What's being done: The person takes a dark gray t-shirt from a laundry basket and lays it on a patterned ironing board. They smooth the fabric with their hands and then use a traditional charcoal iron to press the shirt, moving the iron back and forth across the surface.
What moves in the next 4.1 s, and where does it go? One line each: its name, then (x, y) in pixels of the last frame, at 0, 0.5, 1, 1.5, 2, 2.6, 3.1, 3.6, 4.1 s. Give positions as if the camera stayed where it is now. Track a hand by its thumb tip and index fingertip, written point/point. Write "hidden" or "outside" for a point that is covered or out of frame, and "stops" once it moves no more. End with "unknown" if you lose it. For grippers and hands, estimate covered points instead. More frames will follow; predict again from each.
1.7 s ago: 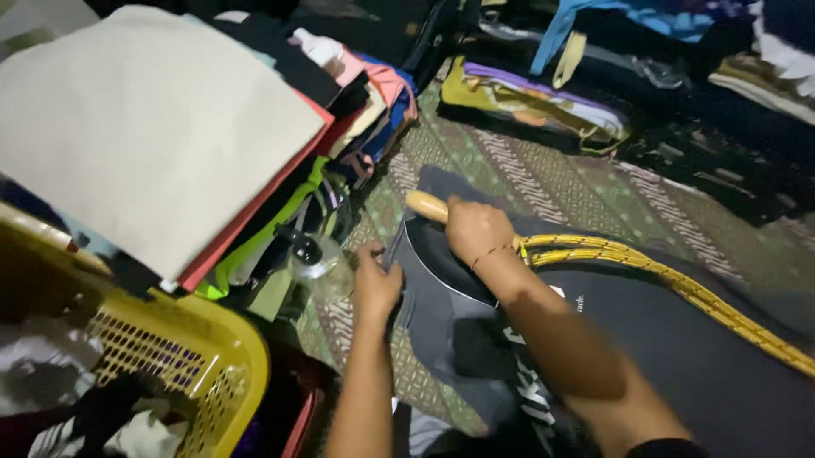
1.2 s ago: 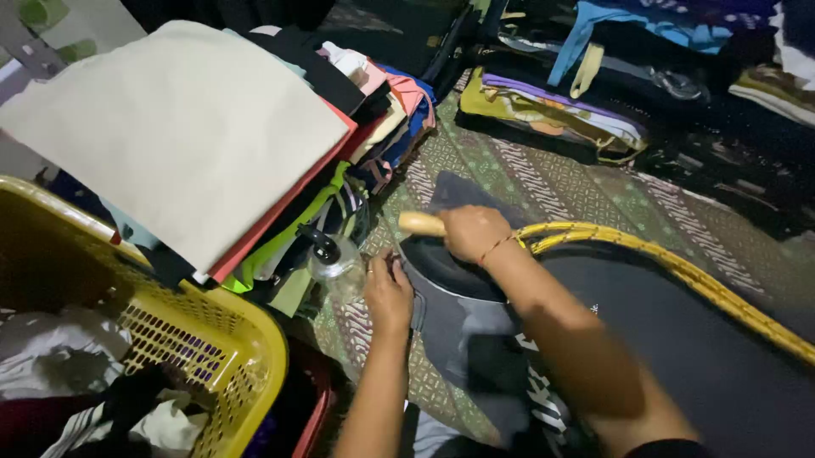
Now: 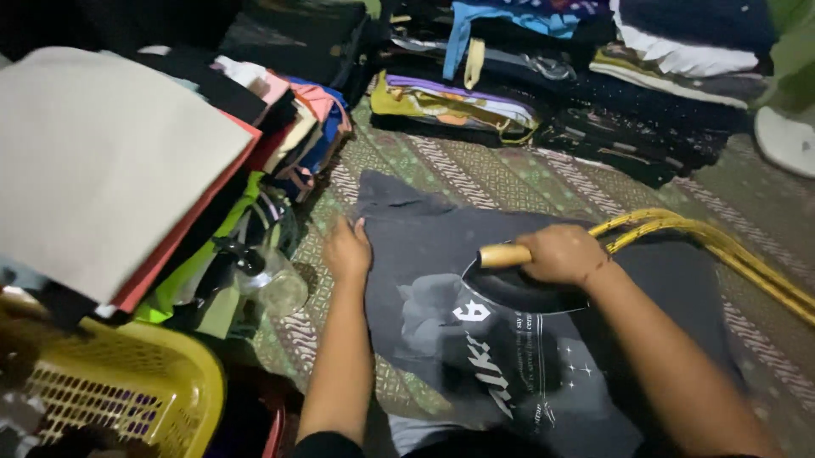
black iron with wooden handle: (528, 282) (500, 252) (480, 286) (447, 286) (486, 325) (631, 287) (612, 305) (592, 270) (583, 289)
left hand: (360, 220)/(349, 228) (422, 283)/(402, 261) (426, 361)/(442, 354) (421, 376)/(434, 360) (416, 359)/(420, 351) (486, 345)/(458, 277) (509, 356)/(481, 285) (596, 429)/(607, 377) (613, 403)/(624, 397)
right hand: (527, 262)/(530, 254) (502, 220)/(503, 215) (478, 261)/(474, 252) (446, 258)/(447, 254) (485, 297)/(482, 294) (640, 262)/(646, 256) (620, 282)/(626, 281) (604, 243)/(600, 229) (585, 270)/(588, 261)

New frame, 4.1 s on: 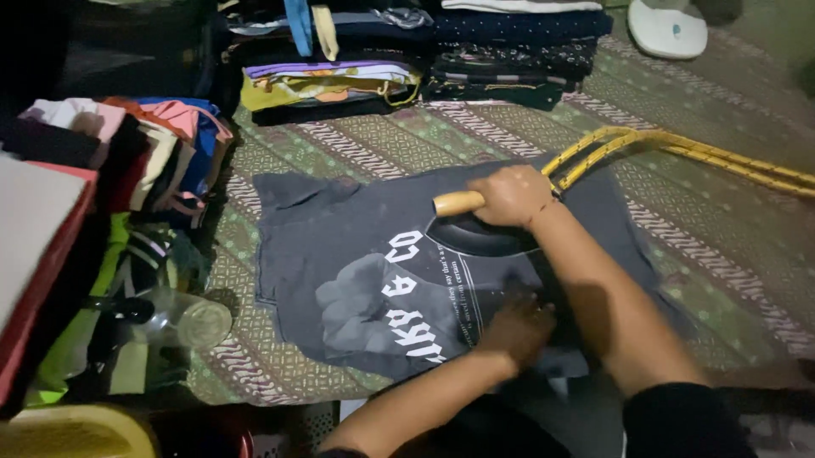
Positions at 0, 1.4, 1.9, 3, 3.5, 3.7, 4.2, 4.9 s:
black iron with wooden handle: (488, 229) (488, 177) (448, 189) (428, 195) (553, 178) (599, 182) (592, 207) (574, 215)
left hand: (544, 322)/(552, 313) (434, 266)/(399, 232) (440, 268)/(402, 235) (438, 269)/(402, 231) (503, 354)/(501, 310) (502, 351)/(501, 310) (497, 346)/(497, 305) (490, 348)/(492, 309)
right hand: (483, 211)/(485, 202) (487, 150)/(495, 144) (452, 163)/(461, 160) (416, 165)/(428, 161) (550, 161)/(557, 153) (598, 166)/(604, 158) (591, 190)/(597, 188) (577, 199)/(584, 191)

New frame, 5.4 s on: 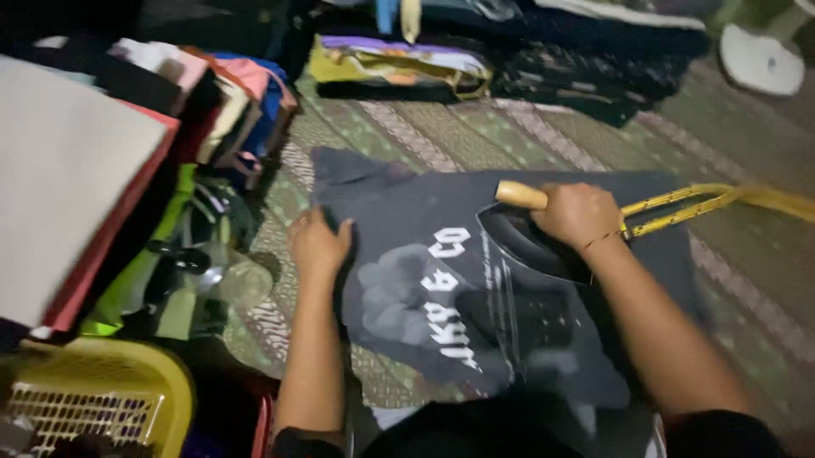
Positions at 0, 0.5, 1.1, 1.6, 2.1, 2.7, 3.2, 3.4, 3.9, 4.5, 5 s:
black iron with wooden handle: (541, 238) (401, 179) (356, 205) (322, 220) (400, 232) (711, 227) outside stops
dark gray printed t-shirt: (502, 280) (502, 280) (502, 280) (502, 280) (502, 280) (502, 280) (496, 276) (480, 270) (497, 273) (527, 212) (527, 232)
left hand: (351, 225)/(323, 216) (317, 213)/(302, 212) (297, 211)/(289, 209) (295, 258)/(275, 251) (290, 264)/(278, 262) (296, 252)/(277, 254) (328, 226)/(283, 229) (328, 215)/(289, 209) (330, 166)/(330, 174) (401, 222)/(370, 179) (365, 276)/(335, 263)
right hand: (538, 212)/(546, 205) (427, 162)/(432, 155) (378, 189)/(377, 174) (322, 183)/(320, 179) (394, 195)/(383, 187) (704, 183)/(701, 178) (736, 175)/(747, 176) (635, 192)/(649, 157) (682, 180)/(675, 192) (657, 250)/(684, 206) (699, 318)/(731, 323)

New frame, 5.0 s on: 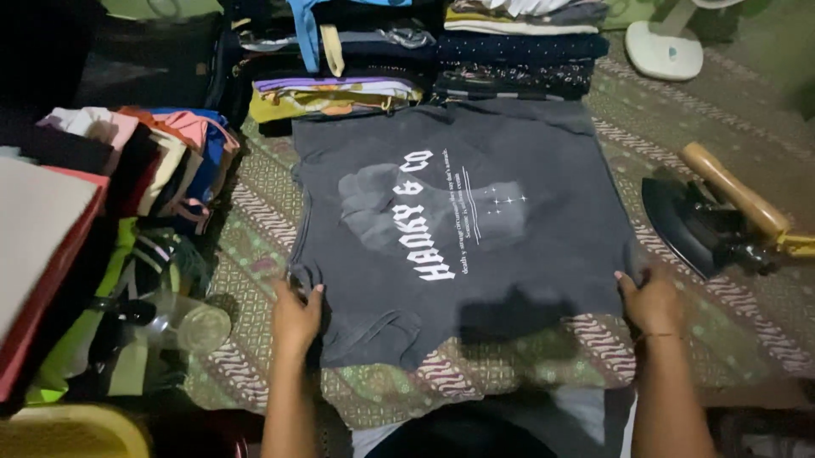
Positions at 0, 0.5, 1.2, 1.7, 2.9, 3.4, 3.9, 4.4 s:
dark gray printed t-shirt: (461, 229) (466, 251) (474, 253) (472, 247) (469, 255) (476, 249) (461, 254) (474, 252)
left hand: (316, 292)/(286, 285) (300, 342)/(288, 312) (404, 381)/(406, 359) (451, 391)/(441, 352) (443, 383)/(455, 372) (460, 365)/(465, 348) (322, 321)/(285, 297) (292, 346)/(282, 335)
right hand: (621, 278)/(650, 278) (672, 311)/(690, 296) (646, 315)/(667, 293) (676, 312)/(701, 317) (716, 316)/(737, 303) (654, 297)/(679, 280) (608, 298)/(650, 277) (507, 305)/(516, 274)

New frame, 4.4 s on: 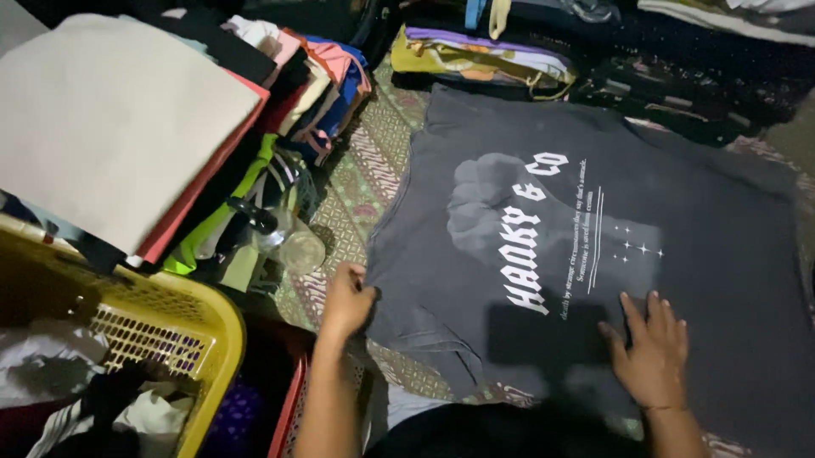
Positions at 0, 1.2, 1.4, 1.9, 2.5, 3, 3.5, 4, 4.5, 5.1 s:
left hand: (368, 292)/(361, 279) (475, 295)/(467, 252) (520, 307)/(510, 259) (556, 340)/(546, 283) (557, 330)/(551, 267) (604, 357)/(605, 300) (584, 404)/(584, 390) (581, 418)/(598, 401) (529, 293)/(518, 246) (537, 290)/(526, 246)
right hand: (602, 329)/(623, 298) (606, 328)/(620, 301) (769, 359)/(797, 350) (791, 353)/outside (811, 428)/outside outside outside outside outside outside

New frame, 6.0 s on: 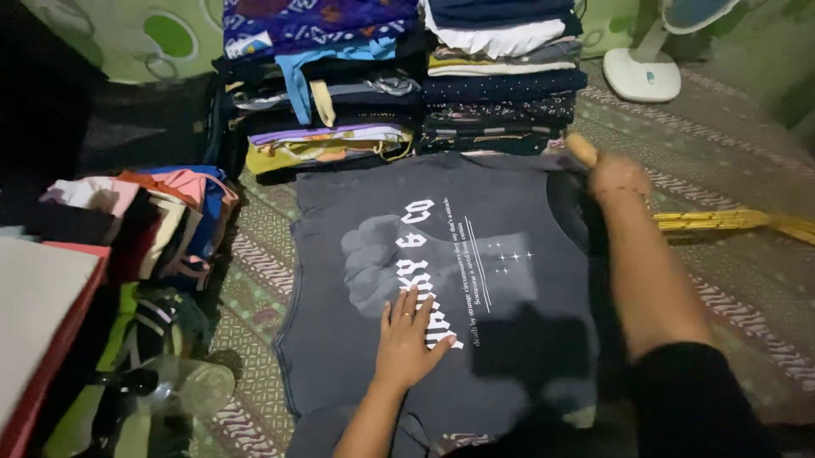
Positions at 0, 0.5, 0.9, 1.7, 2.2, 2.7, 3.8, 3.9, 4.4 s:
black iron with wooden handle: (590, 204) (572, 280) (525, 251) (501, 203) (480, 221) (466, 228) (442, 238) (445, 243) (445, 245)
left hand: (452, 337)/(428, 300) (451, 337)/(428, 298) (455, 336)/(426, 296) (454, 335)/(426, 293) (454, 335)/(428, 297) (440, 330)/(426, 300) (421, 319)/(409, 304) (419, 317)/(408, 302) (396, 295)/(376, 278)
right hand: (598, 167)/(603, 170) (573, 257)/(564, 243) (528, 225)/(533, 220) (500, 176)/(500, 171) (479, 194)/(477, 187) (465, 201)/(456, 193) (437, 208)/(430, 203) (440, 217)/(430, 214) (440, 216)/(436, 208)

